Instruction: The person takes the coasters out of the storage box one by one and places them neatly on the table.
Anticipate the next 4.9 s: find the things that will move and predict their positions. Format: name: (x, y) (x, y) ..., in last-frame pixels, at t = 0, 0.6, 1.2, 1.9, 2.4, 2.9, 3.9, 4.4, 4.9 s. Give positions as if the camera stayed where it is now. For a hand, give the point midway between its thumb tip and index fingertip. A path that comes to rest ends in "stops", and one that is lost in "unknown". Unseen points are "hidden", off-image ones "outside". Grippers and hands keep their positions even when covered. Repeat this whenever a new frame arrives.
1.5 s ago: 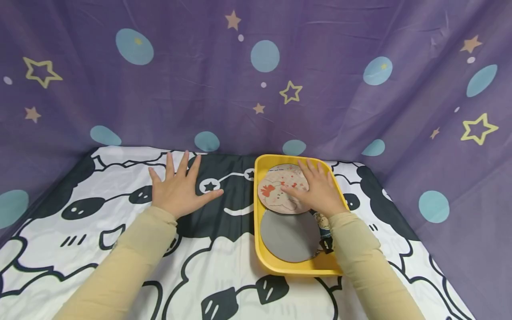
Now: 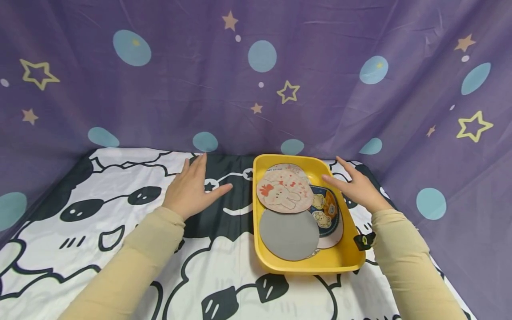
left hand: (211, 169) (222, 163) (232, 159) (244, 162) (255, 160) (267, 159) (274, 156) (274, 166) (271, 175)
right hand: (325, 166) (336, 175) (338, 186) (332, 191) (331, 193) (330, 195) stops

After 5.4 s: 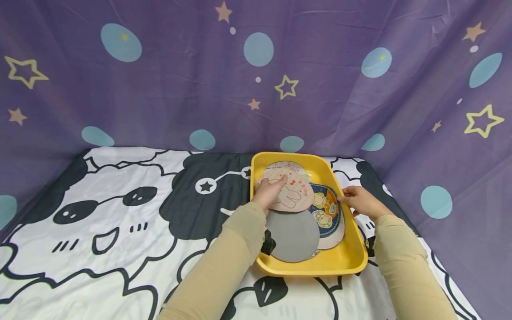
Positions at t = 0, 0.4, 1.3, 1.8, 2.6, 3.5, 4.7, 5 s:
pink bunny coaster: (285, 189) (285, 188) (289, 189) (289, 189) (290, 189) (293, 189) (298, 176) (296, 178)
left hand: (269, 177) (271, 187) (269, 189) (265, 187) (270, 190) (272, 188) (275, 181) (276, 179)

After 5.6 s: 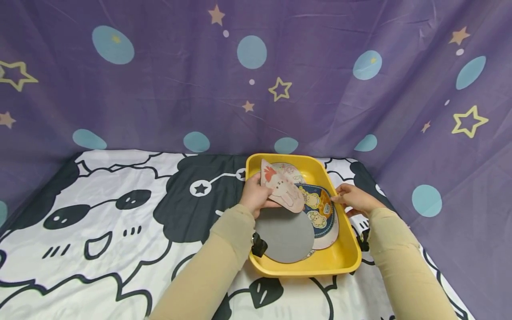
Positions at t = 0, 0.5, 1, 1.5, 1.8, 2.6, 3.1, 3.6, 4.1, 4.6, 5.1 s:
pink bunny coaster: (282, 187) (281, 186) (283, 180) (282, 174) (280, 170) (266, 167) (246, 163) (235, 164) (220, 166) (211, 171) (208, 178)
left hand: (266, 182) (264, 185) (265, 182) (262, 177) (259, 173) (244, 171) (223, 169) (210, 170) (194, 172) (183, 176) (181, 182)

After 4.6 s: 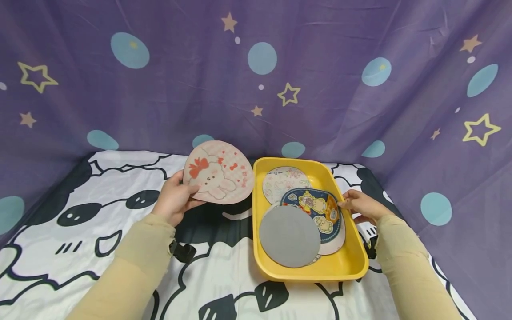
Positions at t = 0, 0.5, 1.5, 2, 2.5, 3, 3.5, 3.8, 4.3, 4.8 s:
pink bunny coaster: (219, 173) (217, 180) (221, 193) (221, 199) (222, 204) stops
left hand: (192, 177) (190, 183) (195, 194) (196, 197) (195, 201) (192, 203) (191, 203) (187, 202) (182, 196) (191, 190)

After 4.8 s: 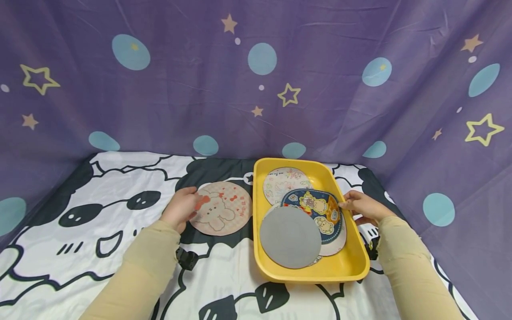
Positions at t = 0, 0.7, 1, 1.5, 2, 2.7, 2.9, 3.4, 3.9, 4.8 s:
left hand: (191, 191) (202, 183) (206, 181) (214, 176) (223, 178) (236, 176) (240, 175) (253, 175) (262, 178) (269, 184)

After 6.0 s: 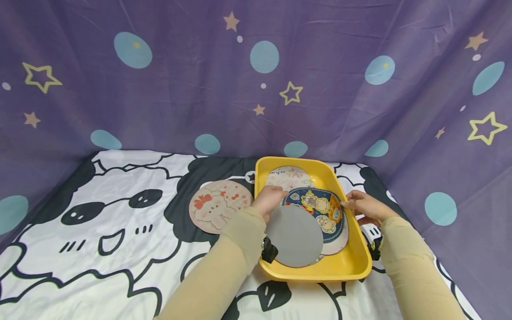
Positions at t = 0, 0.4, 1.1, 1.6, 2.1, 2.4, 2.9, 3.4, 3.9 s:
gray round coaster: (293, 236) (293, 236) (293, 236) (294, 236) (296, 237) (305, 243) (306, 243) (309, 240) (313, 236)
left hand: (279, 191) (280, 193) (280, 195) (281, 196) (280, 200) (284, 207) (294, 223) (293, 219) (297, 211)

